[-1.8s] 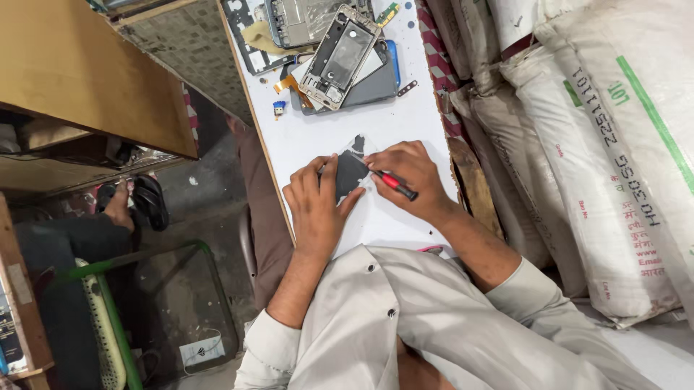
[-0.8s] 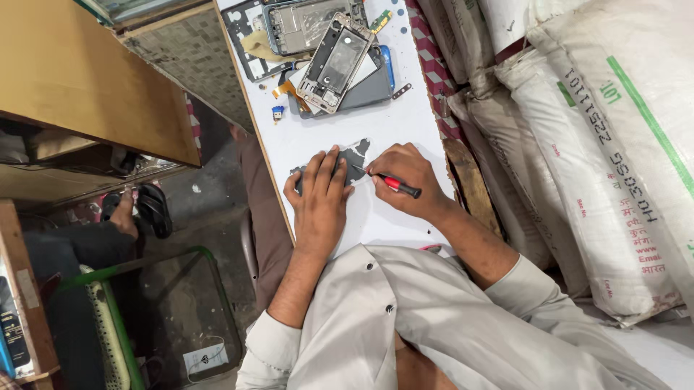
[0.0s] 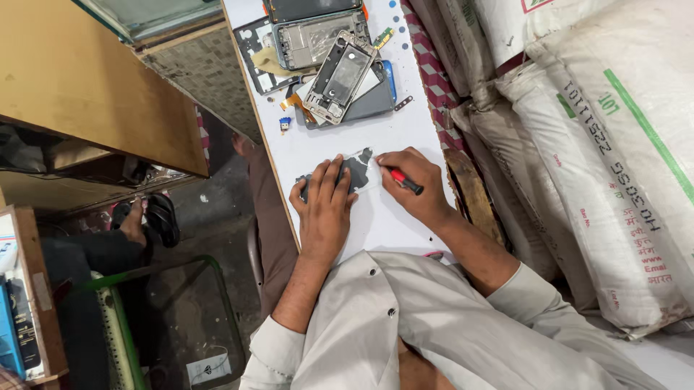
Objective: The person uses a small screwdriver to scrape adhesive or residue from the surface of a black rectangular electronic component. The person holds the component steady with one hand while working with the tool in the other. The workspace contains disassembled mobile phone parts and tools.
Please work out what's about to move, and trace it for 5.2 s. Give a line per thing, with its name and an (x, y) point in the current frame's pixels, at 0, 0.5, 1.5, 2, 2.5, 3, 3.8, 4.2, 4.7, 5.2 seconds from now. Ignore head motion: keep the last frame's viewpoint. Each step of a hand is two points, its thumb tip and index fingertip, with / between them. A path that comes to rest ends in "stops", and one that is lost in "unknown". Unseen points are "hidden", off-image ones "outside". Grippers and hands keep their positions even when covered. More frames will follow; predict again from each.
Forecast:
red and black screwdriver: (397, 174) (397, 172) (405, 176) (408, 177) (410, 173) (408, 176) (418, 170) (409, 168) (424, 162) (434, 175)
left hand: (355, 197)/(347, 172) (353, 197)/(346, 173) (362, 198)/(344, 170) (361, 197)/(348, 171) (360, 197)/(349, 175) (353, 195)/(354, 173) (363, 202)/(357, 182) (367, 202)/(355, 175) (367, 201)/(351, 168) (370, 196)/(338, 155)
right hand: (384, 170)/(381, 160) (382, 166)/(384, 158) (386, 178)/(385, 168) (387, 175)/(382, 166) (387, 169)/(385, 163) (385, 171)/(384, 168) (394, 162)/(393, 159) (388, 169)/(396, 154) (396, 166)/(407, 154) (429, 185)/(410, 155)

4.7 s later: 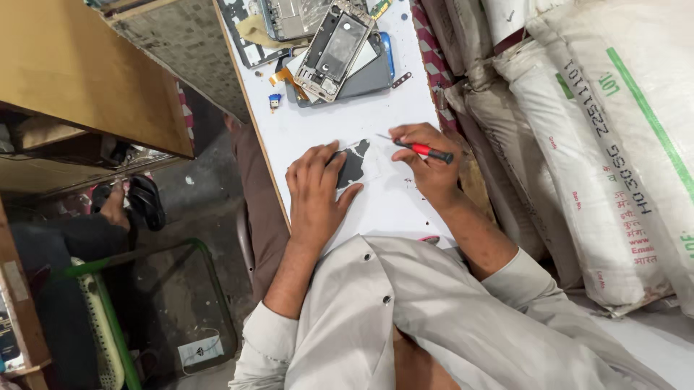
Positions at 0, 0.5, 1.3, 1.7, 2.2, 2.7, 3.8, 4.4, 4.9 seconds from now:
red and black screwdriver: (420, 148) (430, 163) (417, 158) (417, 158) (418, 158) (422, 148) (419, 153) (410, 172) (411, 171)
left hand: (359, 190)/(342, 155) (363, 184)/(329, 142) (365, 174)/(341, 147) (363, 172)/(347, 157) (362, 173)/(347, 157) (362, 175)/(347, 159) (361, 175)/(347, 159) (364, 185)/(348, 154) (362, 183)/(348, 156)
right hand: (391, 153)/(402, 140) (425, 174)/(406, 142) (401, 163)/(401, 151) (400, 162)/(400, 150) (403, 150)/(403, 151) (412, 131)/(402, 147) (406, 137)/(399, 149) (383, 165)/(388, 159) (384, 164)/(389, 159)

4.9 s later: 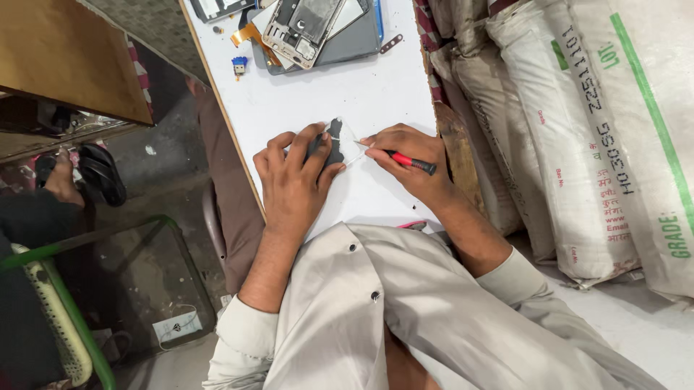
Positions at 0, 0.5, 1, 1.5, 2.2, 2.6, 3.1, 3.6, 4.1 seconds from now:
red and black screwdriver: (399, 158) (400, 160) (404, 155) (401, 158) (403, 159) (409, 159) (404, 151) (388, 153) (381, 172)
black and clear phone back panel: (319, 157) (317, 156) (316, 158) (316, 158) (315, 156) (307, 165) (313, 177) (309, 170) (306, 167)
left hand: (343, 171)/(327, 140) (342, 171)/(326, 141) (341, 172)/(325, 143) (342, 172)/(325, 142) (340, 170)/(327, 151) (334, 183)/(319, 154) (353, 201)/(328, 164) (344, 193)/(328, 158) (342, 186)/(323, 156)
right hand: (368, 150)/(374, 145) (368, 154)/(374, 149) (371, 147)/(372, 143) (369, 149)/(373, 146) (372, 153)/(376, 149) (378, 164)/(377, 162) (405, 124)/(372, 144) (361, 154)/(357, 137) (353, 167)/(348, 159)

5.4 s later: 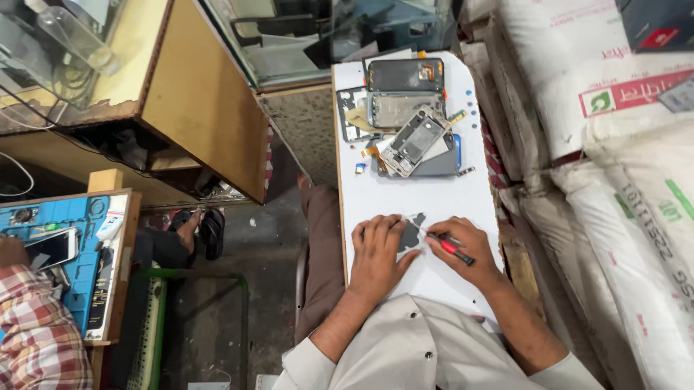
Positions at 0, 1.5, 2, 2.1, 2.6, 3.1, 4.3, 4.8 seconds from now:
red and black screwdriver: (448, 247) (454, 239) (452, 239) (451, 238) (456, 233) (459, 236) (460, 243) (457, 244)
left hand: (416, 254)/(403, 220) (414, 247)/(403, 223) (413, 247)/(404, 227) (413, 248)/(404, 226) (414, 247)/(406, 230) (416, 251)/(409, 226) (424, 256)/(413, 237) (421, 254)/(413, 239)
right hand: (427, 243)/(429, 229) (434, 232)/(438, 225) (430, 229)/(435, 225) (427, 229)/(432, 225) (431, 222)/(432, 217) (437, 234)/(435, 223) stops

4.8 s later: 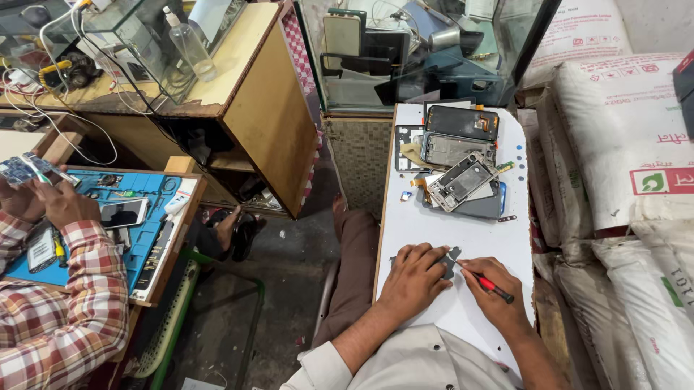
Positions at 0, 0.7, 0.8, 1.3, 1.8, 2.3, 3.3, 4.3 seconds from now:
red and black screwdriver: (486, 283) (478, 286) (479, 286) (470, 292) (470, 291) (501, 284) (497, 289) (471, 292)
black and clear phone back panel: (430, 265) (428, 265) (429, 263) (427, 265) (424, 263) (425, 266) (443, 285) (428, 285)
left hand: (448, 285)/(443, 270) (447, 286)/(441, 270) (448, 284)/(445, 265) (446, 285)/(444, 265) (444, 285)/(443, 261) (444, 290)/(443, 247) (447, 274)/(456, 257) (420, 241)/(456, 242)

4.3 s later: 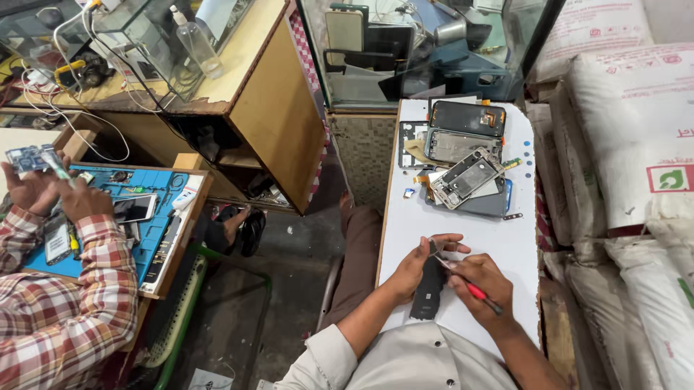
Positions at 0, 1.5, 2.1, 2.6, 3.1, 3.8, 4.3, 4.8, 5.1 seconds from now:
red and black screwdriver: (474, 289) (480, 293) (481, 292) (480, 290) (493, 284) (493, 283) (491, 285) stops
left hand: (422, 238)/(460, 239) (435, 247)/(458, 240) (428, 246)/(459, 241) (424, 242)/(460, 236) (435, 249)/(464, 243) stops
right hand: (457, 277)/(456, 266) (458, 284)/(451, 272) (458, 284)/(451, 272) (459, 280)/(452, 271) (472, 270)/(467, 260) (471, 270)/(467, 262) (466, 272)/(462, 262) stops

